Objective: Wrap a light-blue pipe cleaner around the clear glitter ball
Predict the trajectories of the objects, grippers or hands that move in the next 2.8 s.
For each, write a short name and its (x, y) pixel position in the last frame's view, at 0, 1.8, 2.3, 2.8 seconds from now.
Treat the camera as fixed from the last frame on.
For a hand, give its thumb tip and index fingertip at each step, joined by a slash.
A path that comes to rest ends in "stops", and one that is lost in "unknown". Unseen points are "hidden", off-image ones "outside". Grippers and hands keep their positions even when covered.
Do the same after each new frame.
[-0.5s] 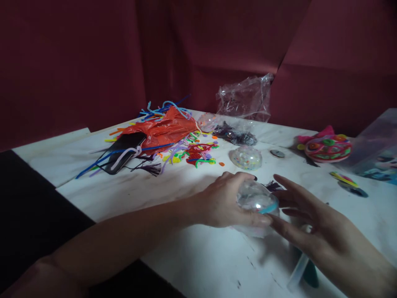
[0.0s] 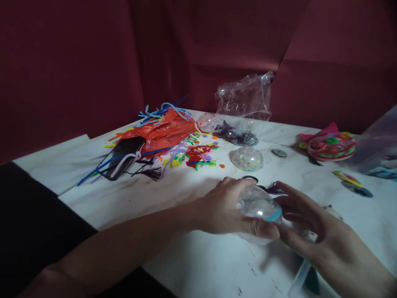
clear glitter ball with light-blue pipe cleaner: (259, 214) (256, 205) (255, 204) (254, 202)
clear dome with colorful confetti: (246, 158) (244, 149) (315, 156) (327, 155)
left hand: (283, 240)/(260, 185) (273, 223)/(255, 180) (271, 223)/(254, 179) (266, 219)/(248, 170)
right hand: (276, 214)/(275, 184) (237, 156)/(246, 148) (309, 165)/(313, 156) unknown

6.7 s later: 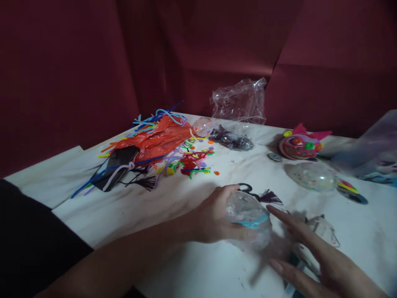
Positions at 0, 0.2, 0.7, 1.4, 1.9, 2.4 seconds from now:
left hand: (261, 245)/(245, 191) (260, 245)/(243, 192) (257, 233)/(242, 187) (252, 256)/(246, 191) (255, 242)/(251, 194) (250, 245)/(250, 194)
right hand: (277, 254)/(271, 210) (264, 241)/(261, 204) (256, 237)/(257, 203) (261, 231)/(261, 206) (265, 226)/(262, 205) (269, 224)/(264, 205)

